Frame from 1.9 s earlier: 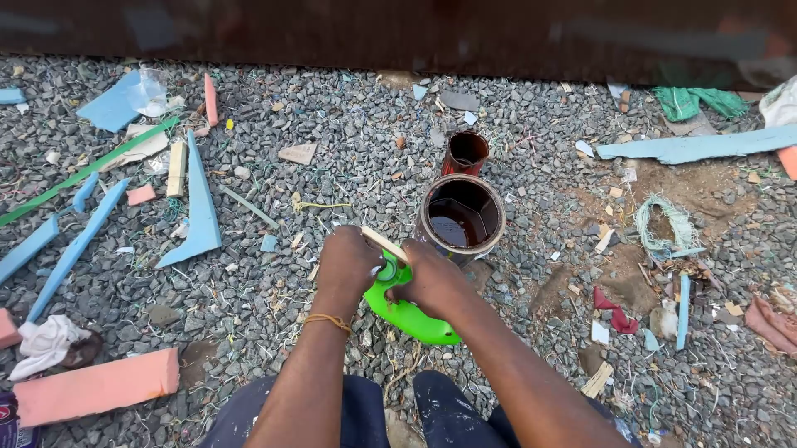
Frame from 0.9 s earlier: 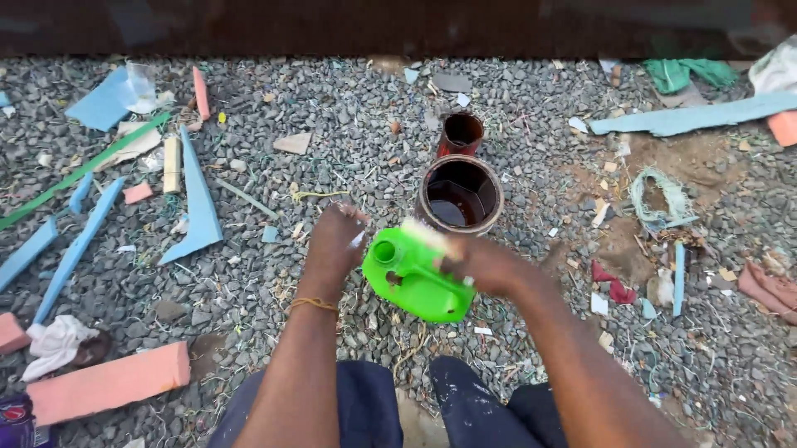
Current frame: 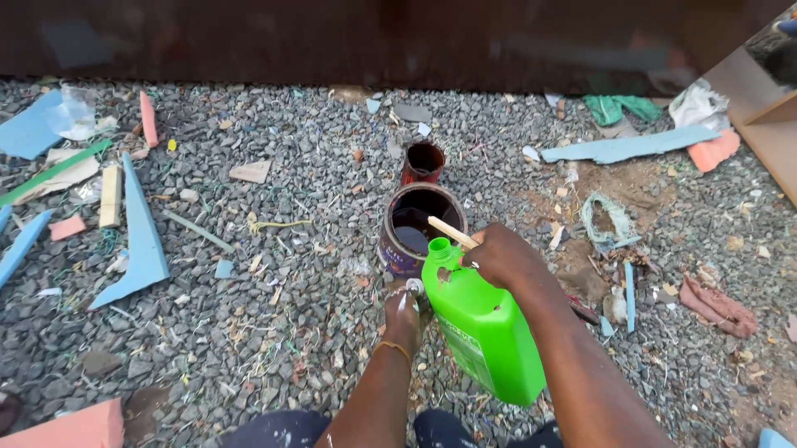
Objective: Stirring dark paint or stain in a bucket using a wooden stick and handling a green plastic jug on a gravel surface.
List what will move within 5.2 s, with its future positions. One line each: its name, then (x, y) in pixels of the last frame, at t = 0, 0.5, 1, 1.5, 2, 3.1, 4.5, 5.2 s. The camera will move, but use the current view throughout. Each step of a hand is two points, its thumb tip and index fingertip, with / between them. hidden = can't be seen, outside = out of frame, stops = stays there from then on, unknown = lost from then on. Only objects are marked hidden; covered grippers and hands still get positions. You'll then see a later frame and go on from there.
green plastic jug: (483, 326) (492, 324) (498, 328) (498, 334) (498, 338) (336, 281) (321, 272) (321, 272)
wooden stirring stick: (458, 235) (451, 216) (448, 218) (451, 221) (455, 223) (354, 261) (480, 276) (467, 237)
small white jug cap: (413, 286) (424, 281) (429, 287) (429, 289) (428, 290) (314, 217) (299, 225) (299, 225)
large purple paint can: (421, 229) (421, 229) (421, 229) (421, 229) (421, 229) (421, 229) (429, 253) (437, 267)
left hand: (408, 281)/(417, 282) (421, 290)/(424, 290) (431, 294)/(438, 296) (432, 291)/(434, 294) (425, 295)/(430, 299) (311, 218)/(316, 200) (403, 252)/(402, 253) (402, 295)/(398, 299)
right hand: (471, 262)/(472, 263) (469, 232)/(475, 239) (475, 244)/(480, 241) (476, 239)/(478, 250) (477, 240)/(481, 250) (331, 264)/(328, 255) (458, 267)/(468, 264) (461, 218)/(469, 230)

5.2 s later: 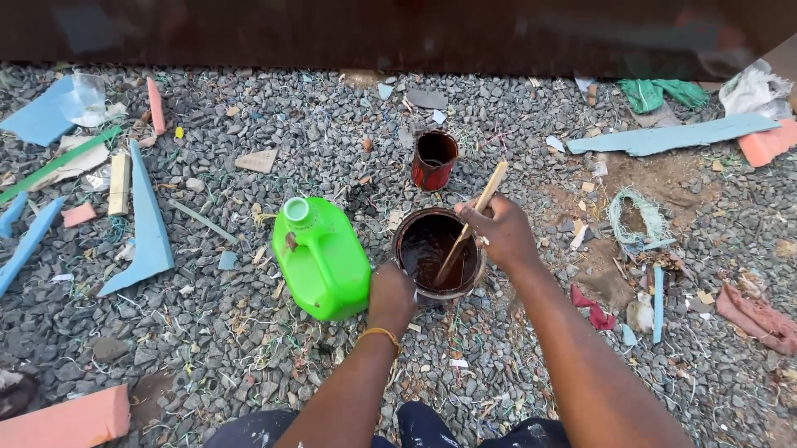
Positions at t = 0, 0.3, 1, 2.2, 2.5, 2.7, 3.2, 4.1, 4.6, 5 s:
wooden stirring stick: (471, 224) (453, 246) (435, 259) (449, 258) (432, 248) (448, 243) (439, 241) stops
left hand: (404, 280)/(399, 284) (403, 282)/(399, 280) (399, 283)/(391, 274) (403, 278)/(396, 273) (418, 288)/(395, 275) (402, 278)/(391, 273) (407, 276)/(397, 271) (408, 286)/(395, 275) stops
right hand: (465, 203)/(473, 216) (455, 234)/(461, 239) (437, 265)/(436, 263) (444, 264)/(442, 263) (432, 251)/(425, 249) (444, 246)/(443, 249) (437, 243)/(433, 243) (429, 237)/(423, 240) (424, 244)/(417, 246) (420, 238)/(417, 250)

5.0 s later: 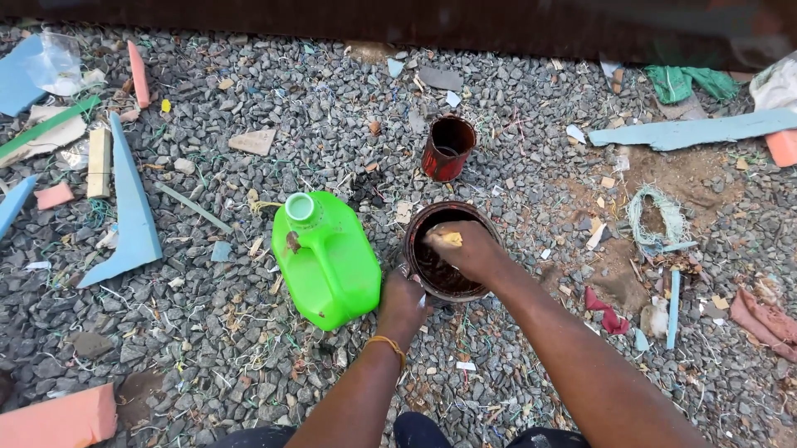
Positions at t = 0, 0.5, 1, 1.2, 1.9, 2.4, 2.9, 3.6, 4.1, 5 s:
wooden stirring stick: (451, 239) (460, 244) (441, 246) (463, 238) (463, 247) (453, 259) (452, 235) (440, 240) (467, 228) (461, 232)
left hand: (420, 279)/(410, 268) (415, 277)/(409, 267) (426, 291)/(407, 273) (416, 277)/(400, 265) (420, 284)/(426, 272) (422, 286)/(428, 273) (424, 295)/(415, 281) (417, 278)/(414, 278) (416, 276)/(413, 280) (414, 280)/(409, 284)
right hand: (437, 231)/(431, 244) (451, 241)/(451, 249) (435, 261)/(440, 266) (456, 240)/(457, 247) (445, 251)/(443, 258) (454, 270)/(456, 272) (439, 240)/(435, 247) (437, 254)/(436, 263) (455, 223)/(450, 234) (445, 233)/(440, 239)

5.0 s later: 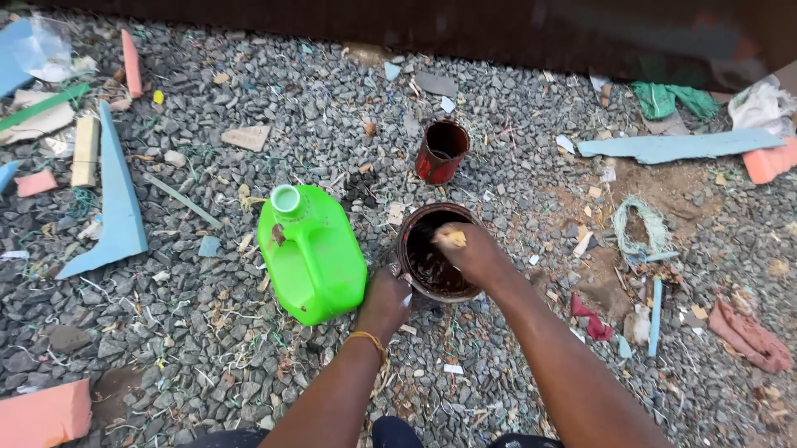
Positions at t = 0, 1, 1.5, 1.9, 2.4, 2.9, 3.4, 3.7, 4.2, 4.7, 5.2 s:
green plastic jug: (313, 255) (313, 255) (313, 255) (313, 255) (313, 255) (313, 255) (345, 270) (342, 270) (380, 267) (369, 306) (353, 313)
wooden stirring stick: (455, 238) (448, 250) (458, 239) (438, 253) (459, 255) (451, 252) (465, 252) (482, 265) stops
small white jug cap: (285, 198) (285, 198) (285, 198) (285, 198) (285, 198) (285, 198) (363, 222) (379, 225) (394, 195) (359, 202) (348, 209)
left hand: (406, 284)/(401, 288) (411, 299)/(404, 286) (406, 290)/(400, 286) (404, 288)/(398, 284) (406, 282)/(400, 277) (333, 260)/(279, 242) (336, 256)/(334, 208) (361, 216)/(362, 214) (394, 204)/(377, 202) (351, 221)/(355, 210) (349, 227)/(345, 215)
right hand: (439, 238)/(434, 244) (446, 262)/(449, 265) (449, 238)/(446, 249) (438, 268)/(438, 271) (446, 251)/(440, 258) (441, 248)/(440, 255) (484, 240)/(507, 229) (340, 274)/(336, 277) (349, 260)/(352, 283) (388, 275)/(410, 276) (412, 265)/(425, 282)

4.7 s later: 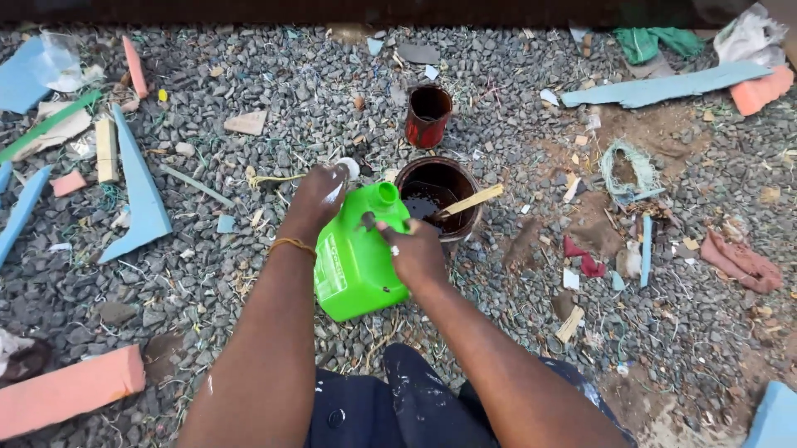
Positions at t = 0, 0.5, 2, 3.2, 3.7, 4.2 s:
green plastic jug: (361, 253) (348, 261) (346, 258) (324, 225) (323, 231) (311, 214)
wooden stirring stick: (468, 202) (468, 202) (468, 202) (468, 202) (468, 202) (414, 201)
small white jug cap: (347, 168) (340, 177) (333, 172) (305, 165) (296, 162) (285, 158)
large purple paint can: (437, 202) (437, 202) (437, 202) (437, 202) (437, 202) (416, 205)
left hand: (343, 187)/(346, 177) (343, 195)/(339, 185) (330, 183)/(326, 183) (298, 164)/(304, 157) (327, 158)/(314, 131) (398, 241)/(396, 245)
right hand: (375, 223)/(399, 227) (398, 215)/(411, 229) (382, 210)/(388, 216) (318, 166)/(331, 198) (452, 145)/(477, 151) (426, 174)/(426, 191)

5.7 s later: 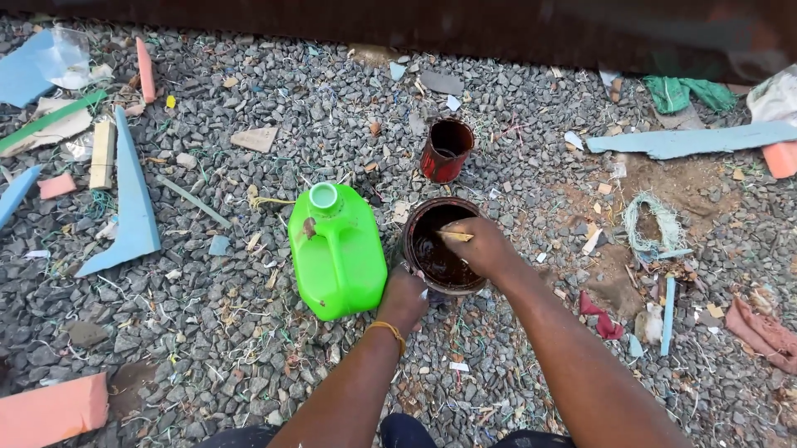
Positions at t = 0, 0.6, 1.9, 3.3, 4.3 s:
wooden stirring stick: (455, 235) (454, 254) (463, 231) (460, 228) (469, 230)
left hand: (421, 299)/(415, 288) (425, 295)/(418, 288) (422, 301)/(415, 289) (423, 282)/(419, 286) (426, 280)/(420, 281)
right hand: (448, 234)/(442, 233) (451, 272)/(451, 267) (454, 233)/(453, 233) (450, 229)/(451, 229) (461, 235)/(463, 245)

